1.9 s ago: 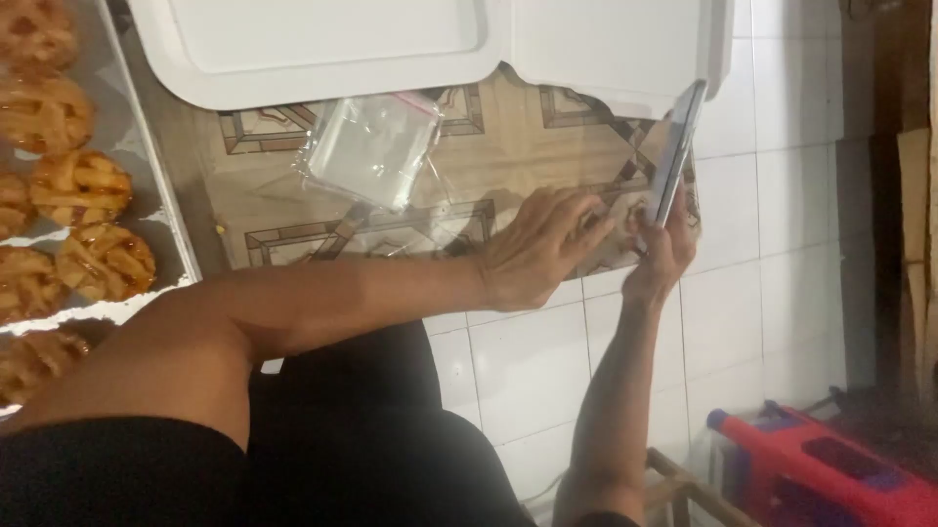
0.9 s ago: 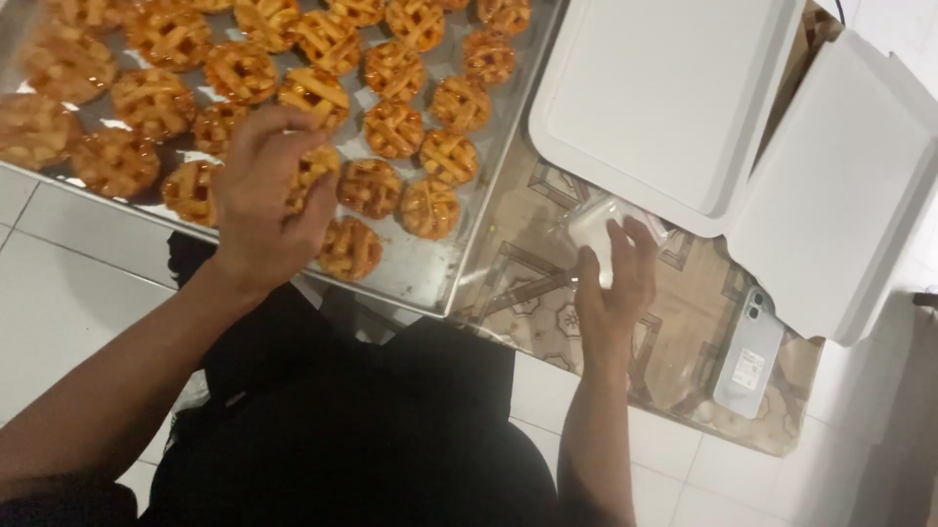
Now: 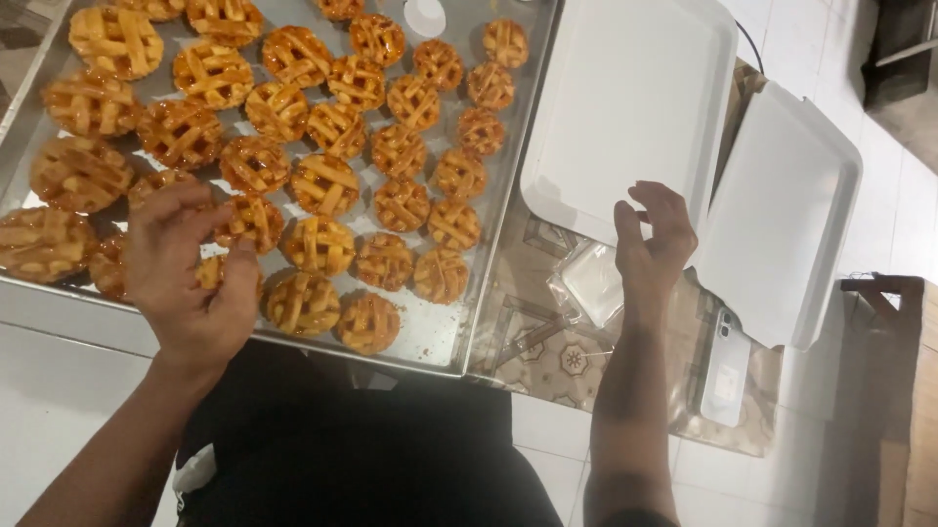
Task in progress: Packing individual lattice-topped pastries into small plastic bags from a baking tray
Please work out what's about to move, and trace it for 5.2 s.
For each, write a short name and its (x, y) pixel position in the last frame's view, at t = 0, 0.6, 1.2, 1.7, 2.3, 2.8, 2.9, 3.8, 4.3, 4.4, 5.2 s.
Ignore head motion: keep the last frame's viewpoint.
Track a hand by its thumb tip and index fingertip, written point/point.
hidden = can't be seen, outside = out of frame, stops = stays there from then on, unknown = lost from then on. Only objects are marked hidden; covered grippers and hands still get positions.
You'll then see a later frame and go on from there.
stack of clear plastic bags: (592, 283) (592, 283) (592, 283) (598, 276) (567, 306) (599, 298) (602, 297) (569, 293) (564, 291) (564, 292) hidden
single clear plastic bag: hidden hidden hidden hidden hidden hidden hidden (584, 272) (588, 277) (597, 282) (657, 317)
left hand: (244, 235)/(227, 215) (242, 234)/(230, 213) (413, 318)/(423, 300) (535, 405)/(544, 401) (525, 387)/(537, 377) (557, 333)/(556, 304) (570, 323)/(580, 265) (566, 329)/(558, 268) (564, 331)/(554, 268) (564, 330)/(555, 268) (630, 318)/(628, 321)
right hand: (626, 209)/(623, 191) (648, 232)/(639, 227) (591, 312)/(575, 317) (590, 296)/(615, 285) (592, 305)/(614, 281) (630, 289)/(639, 286) (623, 289)/(637, 285) (603, 289)/(603, 260) (617, 276)/(612, 267) (624, 278)/(625, 268) (708, 345)/(709, 315)

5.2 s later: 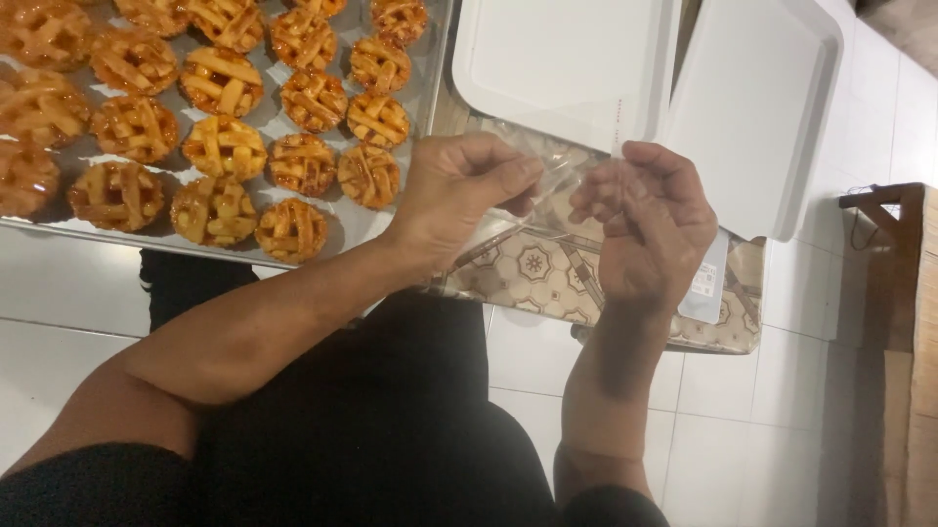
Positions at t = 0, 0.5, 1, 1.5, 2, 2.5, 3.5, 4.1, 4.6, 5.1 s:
single clear plastic bag: (572, 161) (592, 178) (610, 181) (579, 204) (600, 208) (593, 155) (595, 252) (584, 254) (593, 236) (530, 229)
left hand: (539, 163)/(541, 170) (539, 209)/(536, 211) (544, 215)/(531, 233) (486, 171)/(528, 102) (569, 222)/(537, 231) (540, 195)/(488, 199) (513, 207)/(475, 274) (548, 260)/(514, 269) (551, 255)/(496, 290) (382, 164)/(456, 164)
right hand: (633, 187)/(630, 152) (617, 188)/(623, 170) (643, 250)/(655, 153) (585, 201)/(586, 258) (731, 210)/(735, 145) (528, 339)/(529, 357) (655, 330)/(651, 329) (657, 314)/(632, 299) (590, 345)/(605, 271) (525, 268)/(515, 271)

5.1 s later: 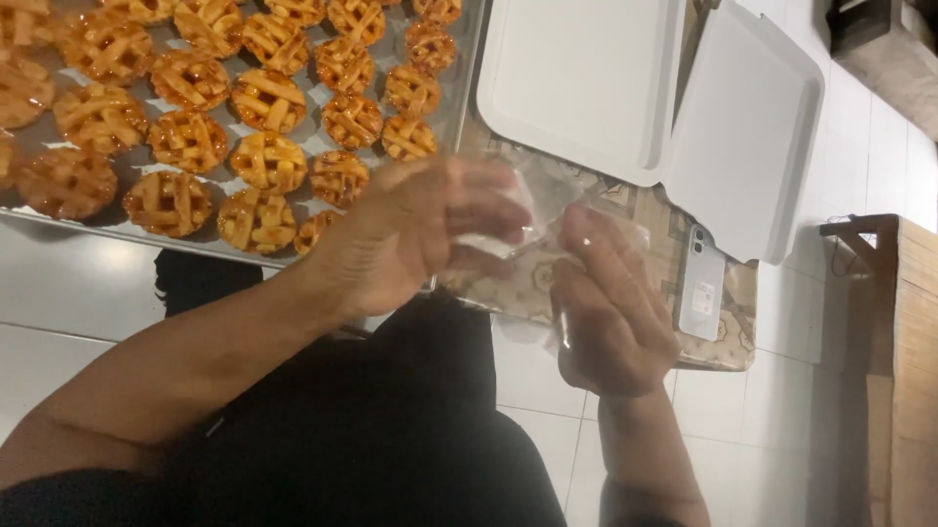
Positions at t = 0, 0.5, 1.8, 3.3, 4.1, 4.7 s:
single clear plastic bag: (575, 242) (434, 180) outside (395, 109) (407, 111) (424, 122)
small lattice pastry in paper cup: hidden hidden outside (584, 204) stops
left hand: (458, 182)/(509, 183) (374, 146)/(375, 161) outside (355, 125)/(363, 121) (369, 118)/(374, 117) (382, 130)/(391, 129)
right hand: (565, 277)/(553, 280) (536, 190)/(527, 161) outside (565, 189)/(595, 166) (482, 120)/(492, 86) (479, 111)/(497, 77)

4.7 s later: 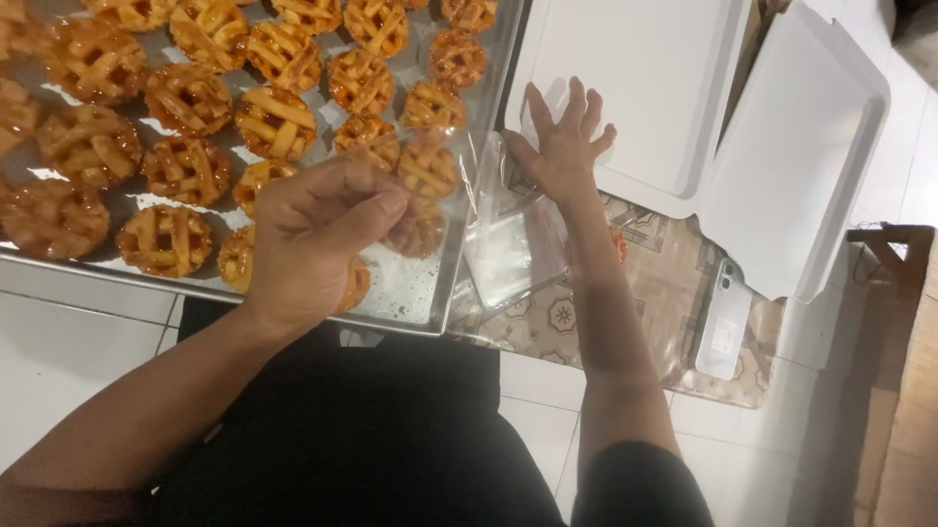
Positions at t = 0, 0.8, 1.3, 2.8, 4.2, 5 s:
single clear plastic bag: (447, 198) (515, 237) (485, 267) (508, 303) (518, 307) (535, 306)
left hand: (399, 205)/(408, 204) (441, 244)/(458, 252) (297, 186)/(439, 205) (498, 305)/(495, 308) (492, 330)/(530, 266) (475, 250)/(524, 253)
right hand: (506, 131)/(529, 88) (599, 233)/(514, 238) (513, 270)/(496, 276) (506, 316)/(511, 313) (550, 348)/(540, 346) (575, 356)/(571, 362)

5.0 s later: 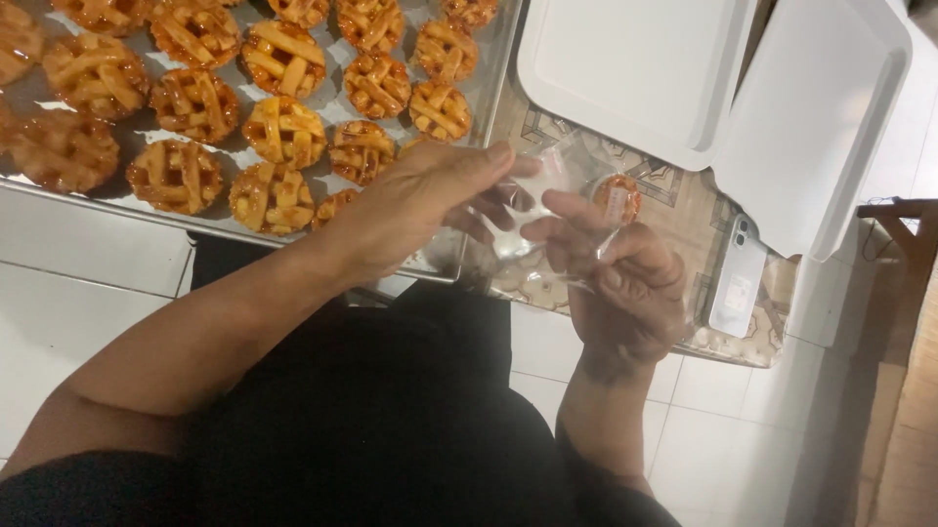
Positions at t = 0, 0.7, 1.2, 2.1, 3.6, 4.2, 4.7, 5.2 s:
single clear plastic bag: (554, 220) (486, 206) (523, 211) (542, 244) (529, 241) (538, 152) outside outside
left hand: (495, 146)/(540, 175) (510, 159)/(504, 120) (543, 183)/(550, 162) (533, 240)/(538, 219) (512, 248)/(509, 259) (493, 155)/(489, 172) outside outside
right hand: (594, 274)/(592, 274) (478, 282)/(482, 286) (519, 269)/(529, 289) (580, 258)/(575, 279) (601, 247)/(582, 220) (639, 179)/(651, 124) outside outside

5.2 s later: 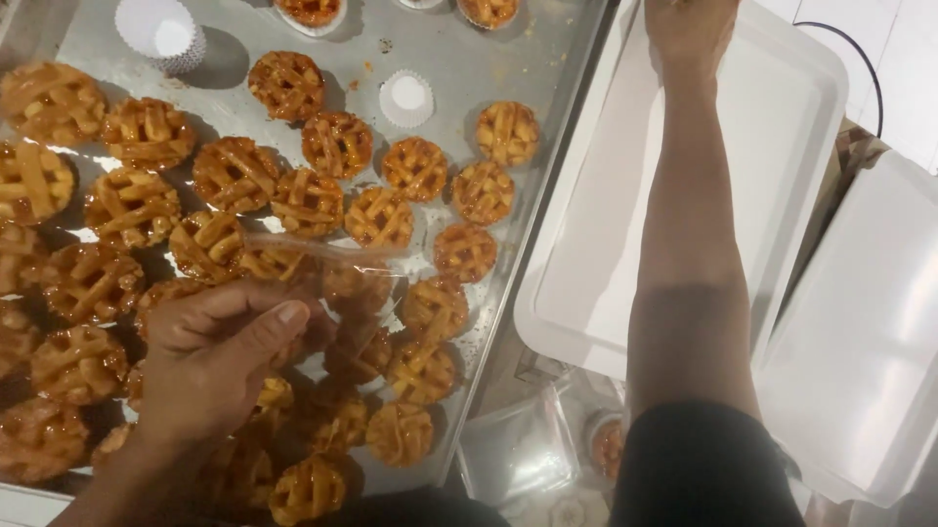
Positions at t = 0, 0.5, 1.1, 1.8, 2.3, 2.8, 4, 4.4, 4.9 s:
single clear plastic bag: (334, 293) (470, 435) outside outside hidden hidden hidden hidden hidden
plastic-wrapped lattice pastry: hidden (616, 381) outside outside outside outside outside outside outside
left hand: (301, 311)/(314, 308) (406, 454)/(417, 474) outside outside unknown
right hand: (667, 9)/outside (675, 375)/(568, 336) outside outside outside outside outside outside outside

